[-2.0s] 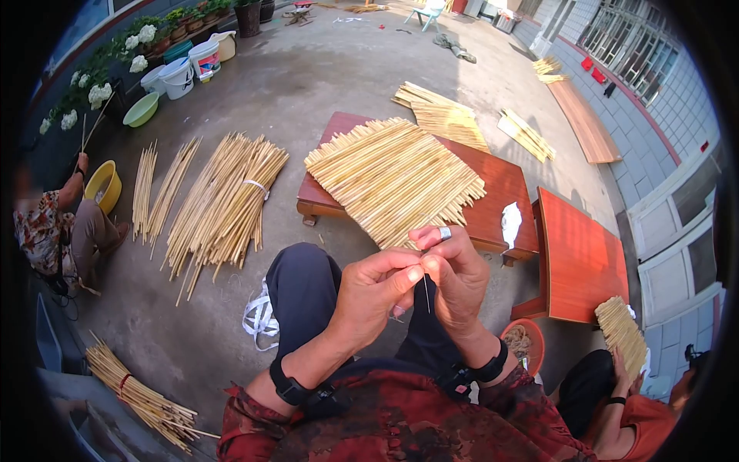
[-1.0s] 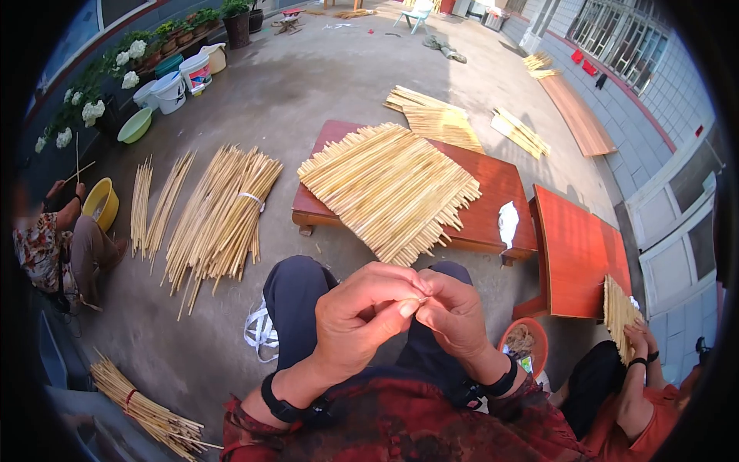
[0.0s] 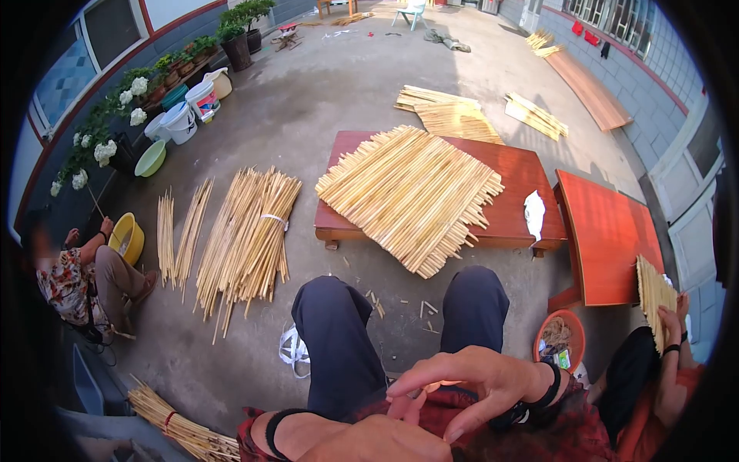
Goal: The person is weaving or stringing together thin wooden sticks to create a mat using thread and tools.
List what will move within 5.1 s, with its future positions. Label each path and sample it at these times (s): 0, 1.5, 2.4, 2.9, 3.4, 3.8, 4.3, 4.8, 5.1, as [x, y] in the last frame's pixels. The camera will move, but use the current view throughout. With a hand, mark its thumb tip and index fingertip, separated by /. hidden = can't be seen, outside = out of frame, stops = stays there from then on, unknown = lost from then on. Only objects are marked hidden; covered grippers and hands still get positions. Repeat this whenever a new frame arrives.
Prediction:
white thread: hidden [457, 407] [488, 390] [486, 396] [475, 379] [456, 316] [440, 320] [452, 321] [442, 324]
metal sewing needle: hidden hidden hidden hidden hidden [446, 324] [444, 335] [443, 335] [442, 341]
left hand: outside outside outside outside [465, 427]/[481, 425] [441, 320]/[446, 316] stops
right hand: [442, 435]/[408, 411] [464, 402]/[454, 393] [493, 389]/[472, 383] [492, 392]/[474, 384] [481, 367]/[465, 360] [465, 328]/[449, 296] [450, 324]/[448, 314] [449, 323]/[444, 304] [440, 324]/[442, 314]

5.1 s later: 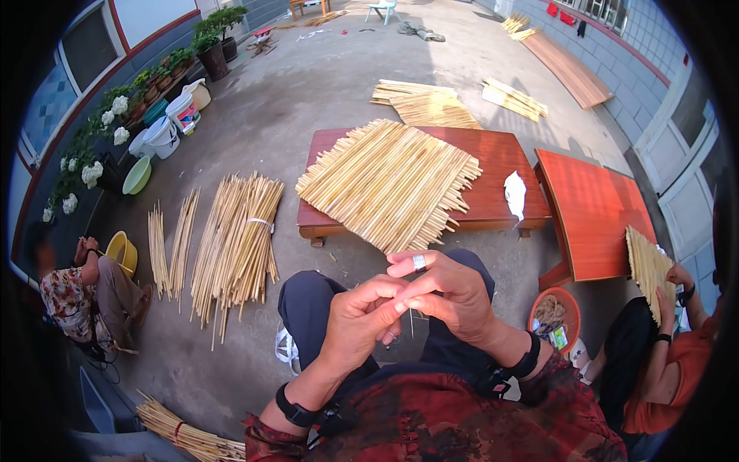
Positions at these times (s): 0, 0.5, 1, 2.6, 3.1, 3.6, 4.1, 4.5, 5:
white thread: [409, 305] [421, 280] [407, 289] [407, 280] [406, 279] [406, 278] [407, 277] [405, 277] [401, 268]
metal sewing needle: [411, 322] [410, 298] [405, 300] [412, 301] [411, 300] [411, 299] [411, 298] [406, 294] [404, 292]
left hand: [403, 302]/[409, 294] [401, 287]/[405, 284] [404, 282]/[407, 275] [401, 277]/[398, 271] [400, 276]/[399, 273] [401, 275]/[399, 273] [402, 273]/[400, 270] [403, 268]/[404, 267] [398, 276]/[402, 273]
right hand: [407, 305]/[405, 295] [444, 254]/[435, 257] [412, 293]/[406, 287] [414, 286]/[407, 278] [415, 286]/[409, 278] [414, 284]/[409, 277] [414, 284]/[410, 276] [412, 286]/[406, 277] [410, 269]/[405, 259]

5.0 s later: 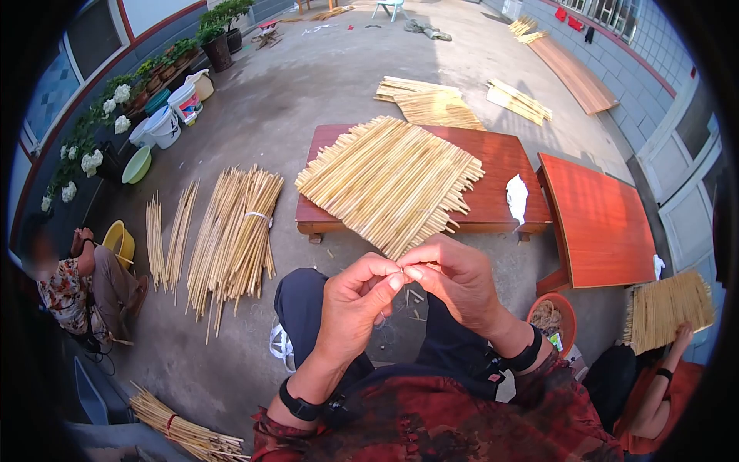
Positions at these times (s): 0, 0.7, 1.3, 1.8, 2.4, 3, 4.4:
white thread: [402, 271] [398, 272] [400, 270] [410, 272] [403, 282] [417, 267] [496, 269]
metal sewing needle: [404, 297] [401, 294] [401, 289] [413, 299] [405, 300] [426, 304] [421, 296]
left hand: [398, 280]/[402, 277] [395, 281]/[399, 278] [398, 276]/[400, 272] [411, 287]/[409, 283] [409, 287]/[410, 285] [412, 289]/[412, 285] [406, 271]/[412, 276]
right hand: [411, 273]/[406, 263] [408, 271]/[406, 267] [410, 266]/[403, 262] [419, 258]/[416, 255] [415, 281]/[411, 267] [447, 238]/[449, 226] [578, 271]/[577, 268]

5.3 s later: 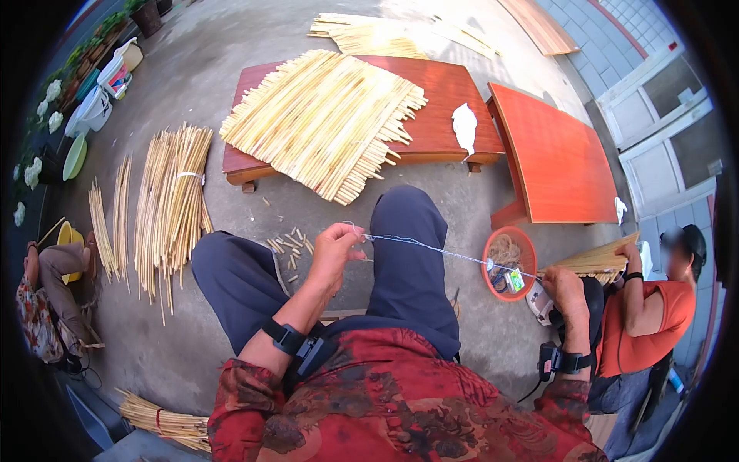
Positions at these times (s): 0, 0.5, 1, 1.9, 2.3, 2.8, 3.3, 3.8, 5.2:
white thread: [448, 252] [447, 270] [411, 252] [442, 236] [443, 241] [443, 244] [445, 245] [435, 226] [433, 230]
metal sewing needle: [365, 238] [385, 245] [402, 250] [431, 229] [433, 235] [430, 241] [427, 228] stops
left hand: [358, 232]/[360, 232] [382, 252]/[386, 251] [401, 249]/[404, 250] [427, 229]/[432, 230] [429, 229]/[437, 232] [425, 232]/[429, 235] [422, 217]/[425, 217] [424, 219]/[429, 211] [413, 227]/[419, 224]
right hand: [546, 283]/[547, 281] [538, 283]/[533, 279] [427, 250]/[426, 242] [453, 228]/[454, 224] [457, 235]/[457, 230] [460, 238]/[460, 235] [457, 229]/[462, 207] [447, 232]/[446, 227] [442, 231]/[442, 230]

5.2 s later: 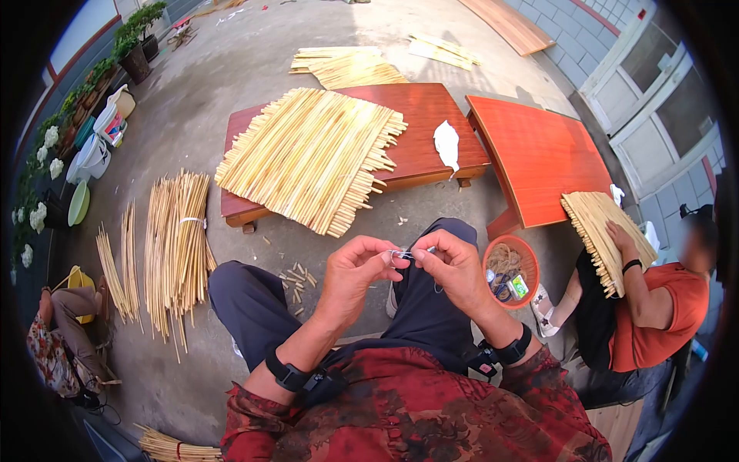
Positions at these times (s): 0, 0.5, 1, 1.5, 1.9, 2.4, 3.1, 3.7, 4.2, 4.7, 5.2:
white thread: [408, 254] [411, 255] [409, 254] [410, 258] [398, 272] [392, 273] [401, 274] [395, 278] [392, 280] [378, 269] [358, 258]
metal sewing needle: [398, 254] hidden hidden hidden hidden hidden hidden hidden hidden [414, 262] [470, 254]
left hand: [388, 254]/[394, 250] [384, 254]/[395, 251] [406, 267]/[410, 261] [398, 266]/[403, 269] [395, 275]/[393, 276] [384, 280]/[387, 280] [393, 274]/[399, 280] [389, 286]/[383, 287] [386, 287]/[382, 285] [315, 279]/[318, 277] [191, 261]/[195, 260]
right hand: [417, 254]/[417, 253] [419, 251]/[418, 249] [416, 248]/[415, 246] [423, 252]/[420, 240] [402, 276]/[398, 259] [403, 276]/[405, 269] [407, 275]/[408, 271] [403, 282]/[400, 269] [400, 285]/[400, 276] [434, 259]/[433, 254] [477, 257]/[476, 257]

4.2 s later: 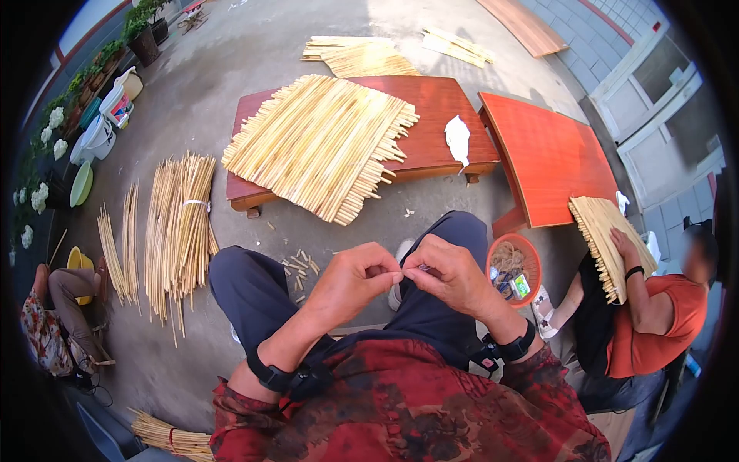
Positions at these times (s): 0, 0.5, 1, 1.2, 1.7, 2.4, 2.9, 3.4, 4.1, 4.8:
white thread: [403, 271] [389, 259] [369, 247] [366, 257] [391, 281] [450, 285] [390, 295] [374, 280] [356, 278] [358, 276]
metal sewing needle: hidden [425, 254] [480, 249] [485, 254] [504, 254] [540, 300] [483, 289] [378, 264] hidden hidden
left hand: [397, 278]/[393, 276] [325, 267]/[328, 265] [196, 244]/[200, 244] [190, 260]/[192, 264] [225, 311]/[223, 307] [371, 291]/[370, 291] [371, 306]/[370, 300] [349, 284]/[346, 279] [349, 283]/[345, 279] [357, 283]/[362, 280]
right hand: [411, 277]/[411, 267] [445, 252]/[445, 247] [487, 253]/[485, 252] [493, 258]/[491, 257] [507, 262]/[510, 258] [543, 307]/[542, 304] [409, 282]/[409, 280] [382, 269]/[382, 270] [364, 275]/[362, 274] [371, 278]/[367, 271]

